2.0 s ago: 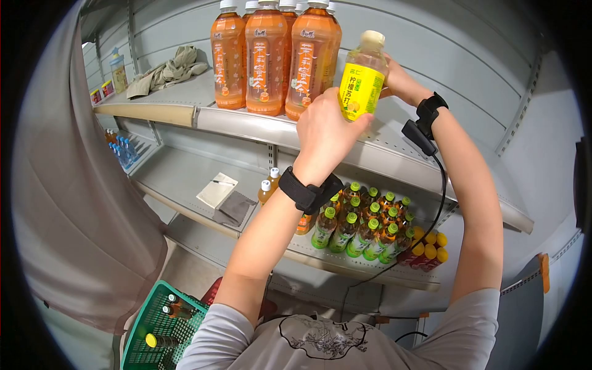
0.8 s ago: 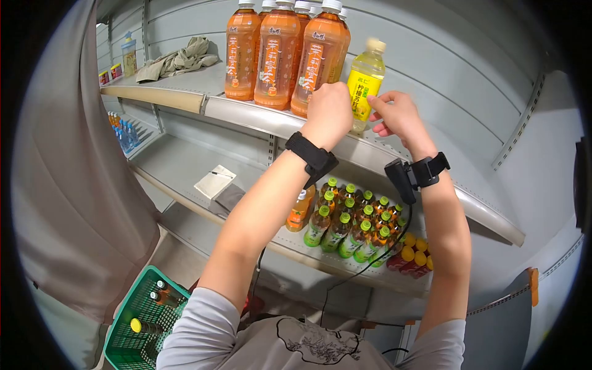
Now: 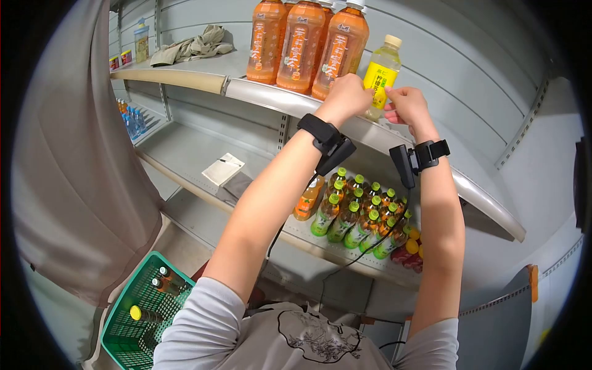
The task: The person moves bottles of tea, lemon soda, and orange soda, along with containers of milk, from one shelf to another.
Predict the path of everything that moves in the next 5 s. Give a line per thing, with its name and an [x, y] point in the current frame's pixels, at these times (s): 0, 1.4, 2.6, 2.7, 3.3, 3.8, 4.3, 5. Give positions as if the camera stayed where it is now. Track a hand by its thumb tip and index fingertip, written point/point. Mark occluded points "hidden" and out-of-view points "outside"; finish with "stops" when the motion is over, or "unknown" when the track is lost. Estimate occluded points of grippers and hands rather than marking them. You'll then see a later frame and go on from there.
yellow-label lemon soda bottle: hidden hidden hidden hidden hidden hidden [543, 294] [440, 105]
left hand: [369, 92]/[359, 95] [484, 294]/[485, 295] unknown
right hand: [387, 89]/[388, 99] [502, 345]/[500, 342] unknown

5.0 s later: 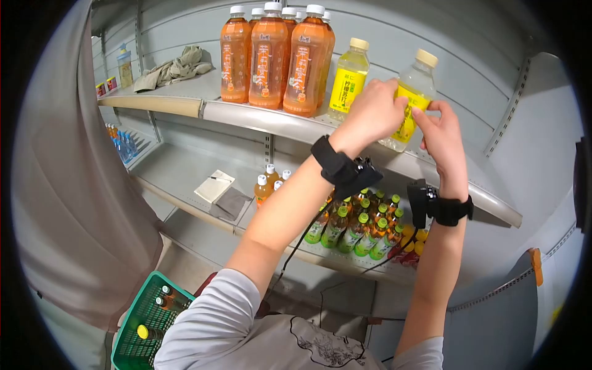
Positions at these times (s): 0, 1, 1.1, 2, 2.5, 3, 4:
yellow-label lemon soda bottle: [411, 104] [391, 97] [389, 96] [379, 82] [377, 91] stops
left hand: [403, 98]/[397, 92] [389, 128]/[381, 108] [387, 128]/[380, 111] [386, 105]/[390, 109] [377, 152]/[380, 139] [416, 234]/[420, 236] [506, 352]/[506, 351]
right hand: [415, 110]/[423, 111] [397, 130]/[395, 126] [394, 127]/[390, 126] [385, 104]/[380, 111] [440, 159]/[428, 147] [471, 261]/[465, 252] unknown

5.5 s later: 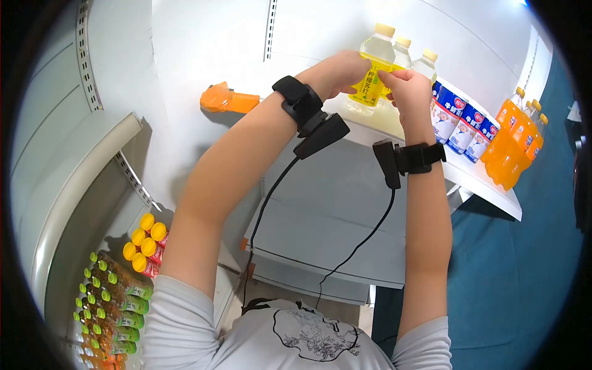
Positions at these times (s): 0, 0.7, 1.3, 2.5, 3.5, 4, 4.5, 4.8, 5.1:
yellow-label lemon soda bottle: [372, 71] [289, 157] hidden hidden hidden hidden hidden hidden hidden
left hand: [372, 62]/[368, 67] [252, 162]/[245, 160] unknown
right hand: [381, 76]/[387, 81] [316, 164]/[334, 154] unknown

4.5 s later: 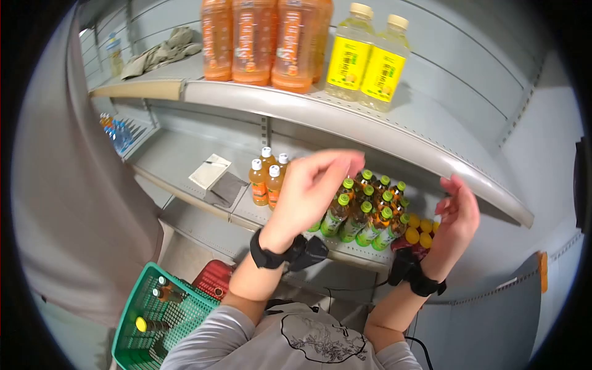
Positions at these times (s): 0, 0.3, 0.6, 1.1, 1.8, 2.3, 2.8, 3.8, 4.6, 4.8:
left hand: [347, 162]/[358, 159] [397, 212]/[399, 220] [441, 262]/[439, 269] [487, 354]/[481, 357] unknown
right hand: [466, 189]/[455, 178] [481, 254]/[475, 245] [488, 317]/[485, 309] unknown

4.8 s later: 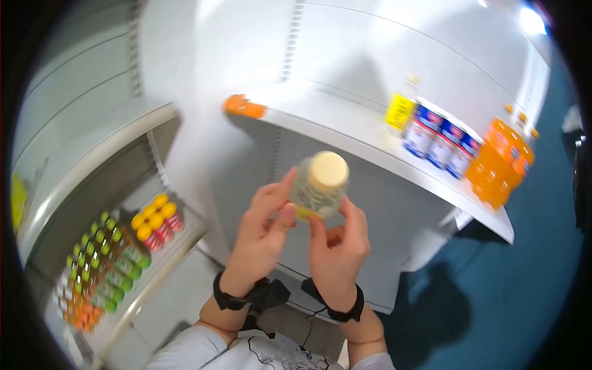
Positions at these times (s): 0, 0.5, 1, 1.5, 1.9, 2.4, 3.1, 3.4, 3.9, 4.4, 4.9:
yellow-label lemon soda bottle: [317, 190] [163, 214] [26, 214] hidden hidden hidden hidden hidden hidden hidden hidden
left hand: [294, 207]/[293, 176] [157, 231]/[150, 204] unknown
right hand: [312, 221]/[339, 194] [186, 235]/[192, 215] [42, 222]/[45, 208] unknown

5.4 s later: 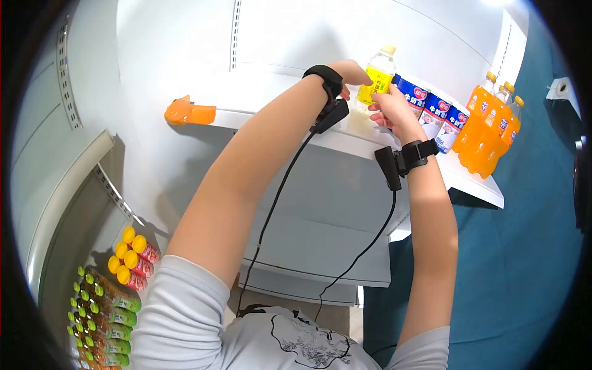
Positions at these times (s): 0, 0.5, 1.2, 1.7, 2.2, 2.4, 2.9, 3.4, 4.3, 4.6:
yellow-label lemon soda bottle: [376, 80] [377, 80] [306, 132] [102, 291] hidden hidden hidden hidden hidden hidden
left hand: [374, 84]/[360, 79] [379, 81]/[372, 79] [306, 166]/[284, 122] [114, 313]/[86, 289] unknown
right hand: [374, 95]/[376, 90] [369, 92]/[371, 91] [329, 150]/[338, 134] [122, 300]/[113, 283] unknown

